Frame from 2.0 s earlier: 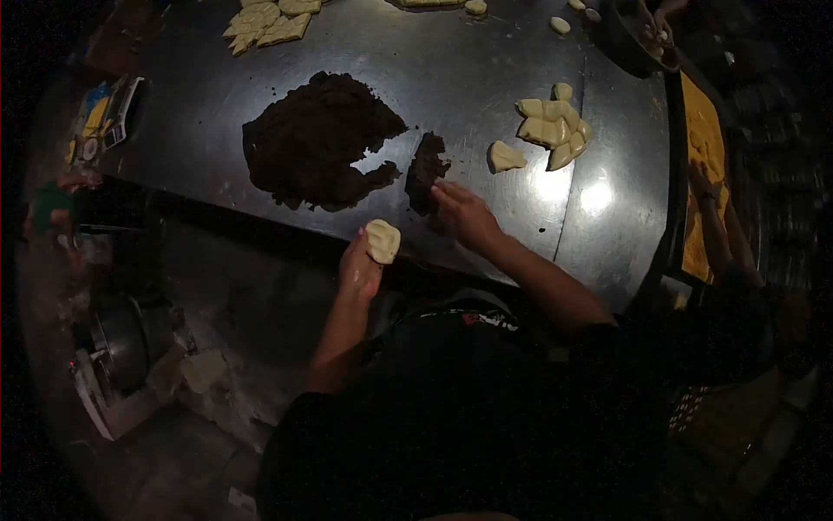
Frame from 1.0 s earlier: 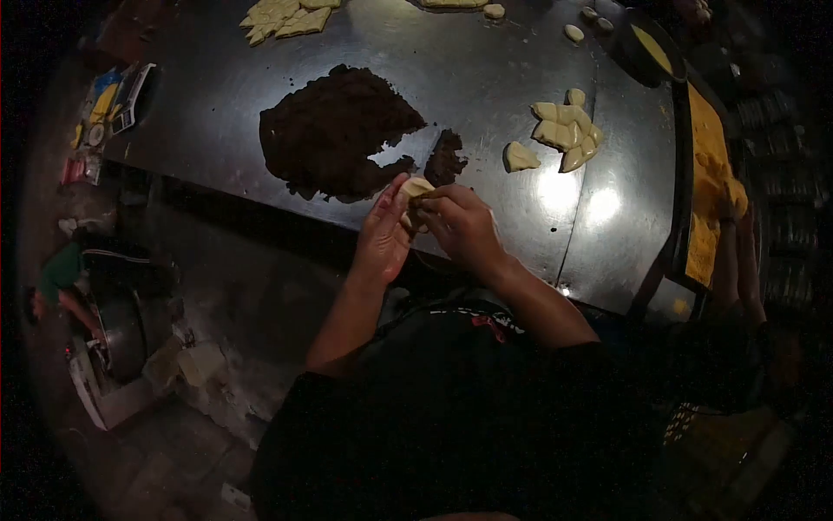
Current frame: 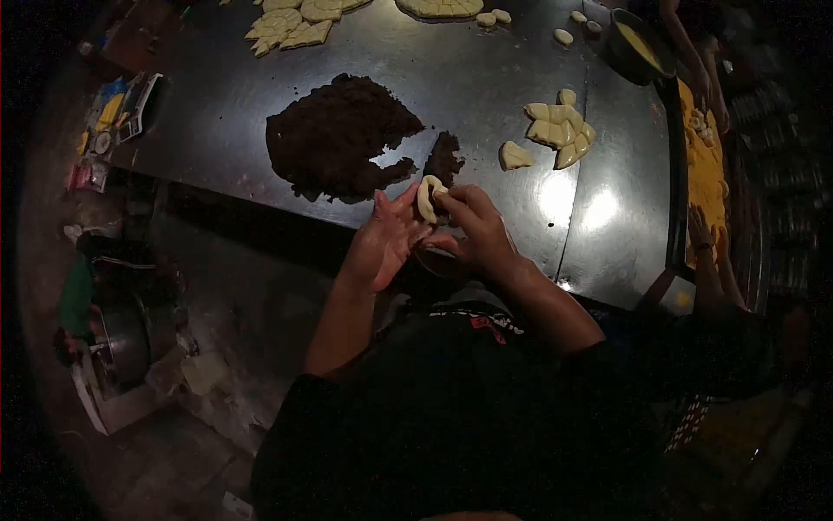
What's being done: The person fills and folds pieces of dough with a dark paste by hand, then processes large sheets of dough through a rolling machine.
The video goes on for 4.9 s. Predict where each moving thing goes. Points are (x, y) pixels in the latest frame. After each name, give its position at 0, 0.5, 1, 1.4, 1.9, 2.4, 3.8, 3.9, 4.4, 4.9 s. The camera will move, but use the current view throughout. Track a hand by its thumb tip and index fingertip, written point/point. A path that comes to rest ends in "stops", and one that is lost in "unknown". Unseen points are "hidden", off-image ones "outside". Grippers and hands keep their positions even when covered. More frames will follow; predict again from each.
pale dough piece: (429, 199) (439, 203) (459, 197) (456, 248) (454, 234) hidden (501, 247) (528, 241) (594, 48) (594, 48)
pale dough piece: (515, 156) (515, 156) (515, 156) (515, 156) (515, 156) (515, 156) (531, 155) (529, 155) (535, 122) (439, 185)
left hand: (375, 190)/(426, 183) (427, 225)/(428, 195) (427, 212)/(427, 179) (435, 230)/(449, 231) (439, 194)/(469, 219) (495, 210)/(512, 228) (525, 158)/(531, 140) (523, 162)/(525, 145) (533, 122)/(528, 118) (392, 149)/(432, 151)
right hand: (440, 220)/(444, 200) (451, 236)/(455, 204) (487, 208)/(491, 185) (463, 275)/(468, 236) (462, 253)/(478, 222) (511, 234)/(509, 223) (526, 239)/(520, 222) (553, 222)/(547, 212) (539, 125)/(538, 113) (432, 153)/(446, 167)

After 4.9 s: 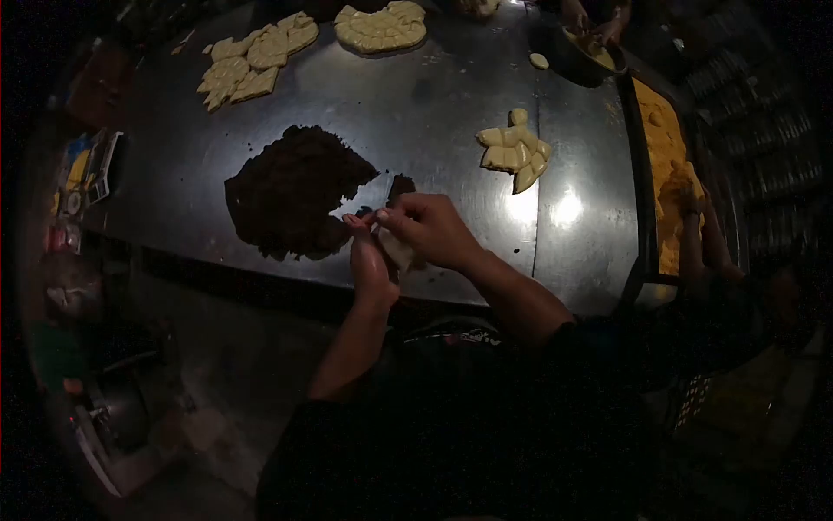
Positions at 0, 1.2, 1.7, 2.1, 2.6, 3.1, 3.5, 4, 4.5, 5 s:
pale dough piece: (394, 247) (346, 284) (356, 273) (359, 269) (399, 261) (398, 255) (392, 240) (397, 253) (400, 269) (414, 263)
small lump of dark paste: hidden (404, 243) (383, 268) (354, 279) (400, 274) hidden hidden hidden hidden hidden
left hand: (345, 216)/(385, 210) (334, 281)/(342, 274) (326, 269)/(348, 259) (329, 273)/(354, 259) (387, 273)/(396, 256) (365, 268)/(402, 260) (382, 287)/(362, 246) (360, 287)/(363, 264) (352, 286)/(378, 280) (372, 239)/(409, 258)
right hand: (382, 219)/(399, 228) (419, 249)/(408, 241) (400, 273)/(391, 269) (381, 300)/(360, 274) (406, 242)/(399, 235) (414, 293)/(398, 276) (394, 278)/(408, 262) (405, 309)/(398, 273) (402, 300)/(408, 287) (415, 293)/(418, 272)

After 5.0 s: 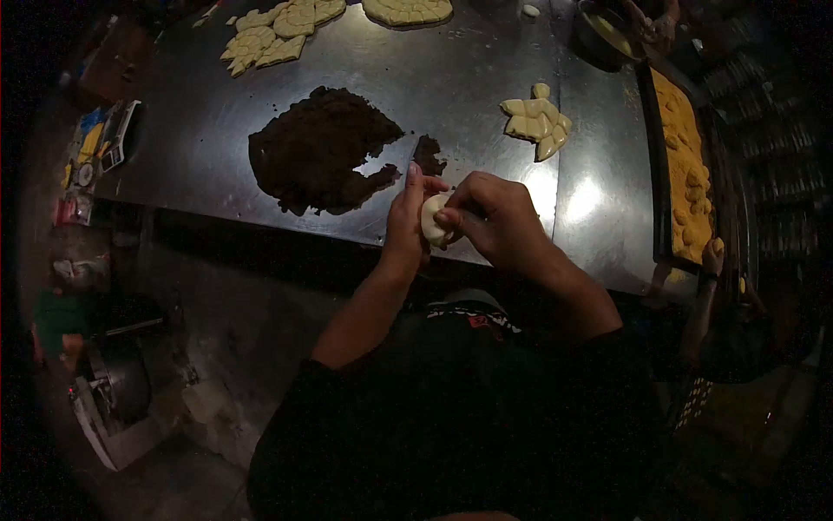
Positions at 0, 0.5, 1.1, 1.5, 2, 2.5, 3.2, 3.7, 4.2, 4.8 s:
pale dough piece: (437, 219) (493, 225) (494, 236) (509, 171) (524, 89) (558, 31) stops
pale dough piece: (517, 126) (517, 126) (517, 126) (517, 126) (517, 126) (526, 127) (428, 167) (381, 226) (350, 257) (379, 215)
small lump of dark paste: hidden hidden hidden hidden hidden hidden hidden hidden (418, 203) (394, 211)
left hand: (408, 166)/(441, 191) (455, 223)/(456, 228) (414, 229)/(417, 226) (423, 219)/(426, 214) (494, 138)/(490, 139) (530, 121)/(516, 118) (402, 153)/(421, 169) (360, 222)/(382, 218) (333, 252)/(342, 246) (354, 210)/(375, 193)
right hand: (448, 221)/(452, 201) (501, 222)/(501, 218) (466, 190)/(479, 162) (479, 200)/(491, 178) (577, 126)/(579, 120) (534, 172)/(531, 167) (434, 166)/(442, 165) (389, 267)/(372, 252) (431, 210)/(423, 201) (406, 217)/(405, 208)

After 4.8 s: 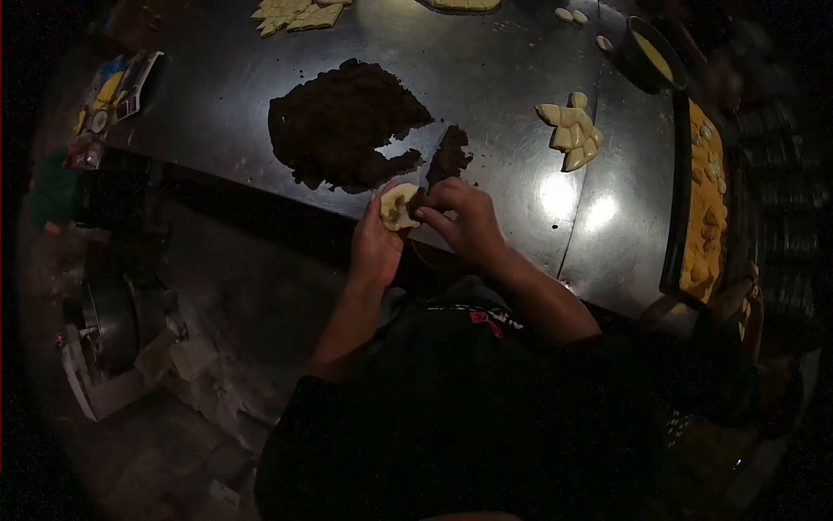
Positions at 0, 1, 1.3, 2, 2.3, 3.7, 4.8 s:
pale dough piece: (400, 207) (433, 216) (448, 226) (452, 225) (473, 276) (518, 224) (516, 245)
left hand: (374, 196)/(398, 182) (398, 209)/(408, 191) (437, 234)/(438, 199) (418, 219)/(413, 194) (439, 242)/(454, 234) (439, 214)/(445, 220) (487, 154)/(488, 157)
right hand: (428, 213)/(429, 204) (446, 243)/(443, 231) (456, 247)/(461, 217) (463, 243)/(471, 203) (482, 293)/(480, 258) (515, 184)/(513, 176) (531, 233)/(529, 223)

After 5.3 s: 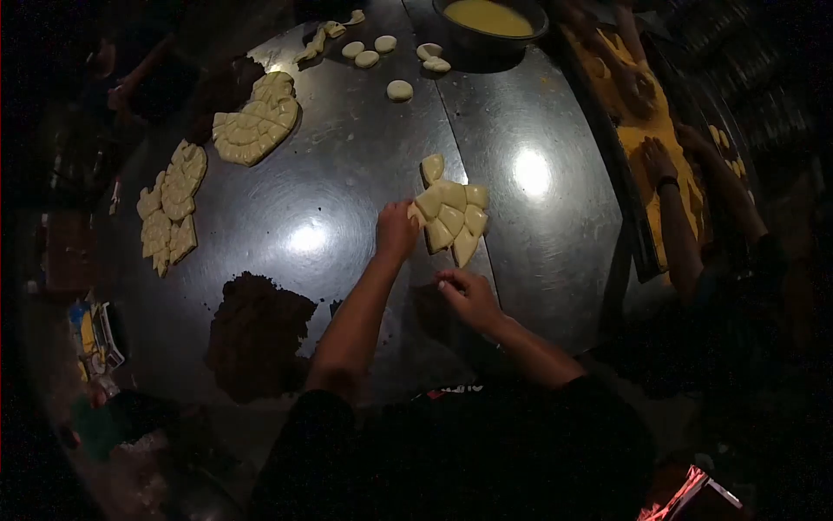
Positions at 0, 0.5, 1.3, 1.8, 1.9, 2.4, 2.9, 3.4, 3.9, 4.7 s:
pale dough piece: (414, 212) (342, 404) (328, 425) (336, 432) (333, 431) (316, 425) (331, 435) (325, 471) (330, 477) (355, 494)
small lump of dark paste: hidden hidden hidden (337, 313) (351, 303) (343, 360) (337, 434) hidden hidden hidden
left hand: (416, 220)/(405, 201) (315, 404)/(323, 382) (313, 424)/(322, 413) (323, 434)/(325, 421) (318, 433)/(323, 418) (297, 424)/(315, 407) (316, 435)/(323, 410) (319, 468)/(317, 452) (286, 485)/(282, 443) (337, 492)/(340, 479)
right hand: (443, 284)/(440, 277) (344, 415)/(338, 395) (359, 426)/(333, 422) (346, 319)/(340, 314) (354, 306)/(343, 302) (332, 434)/(315, 430) (345, 431)/(335, 425) (343, 472)/(328, 470) (350, 478)/(343, 468) (367, 503)/(356, 496)

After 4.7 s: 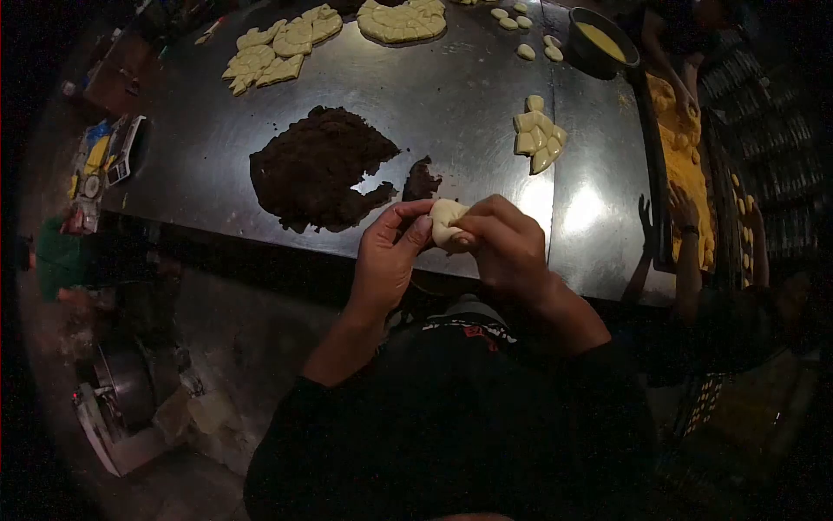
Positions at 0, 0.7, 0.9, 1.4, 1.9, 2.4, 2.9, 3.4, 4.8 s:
pale dough piece: (450, 225) (437, 243) (443, 231) (490, 231) (489, 240) (485, 239) (586, 85) hidden hidden
left hand: (427, 219)/(434, 211) (402, 182)/(445, 200) (419, 178)/(463, 200) (437, 222)/(443, 230) (398, 237)/(405, 232) (375, 297)/(377, 304) (386, 294)/(384, 292) (405, 296)/(404, 304) outside
right hand: (457, 246)/(461, 217) (440, 245)/(450, 223) (448, 236)/(452, 213) (492, 217)/(493, 216) (454, 207)/(463, 181) (479, 226)/(479, 211) (569, 155)/(574, 143) (507, 375)/(515, 366) outside

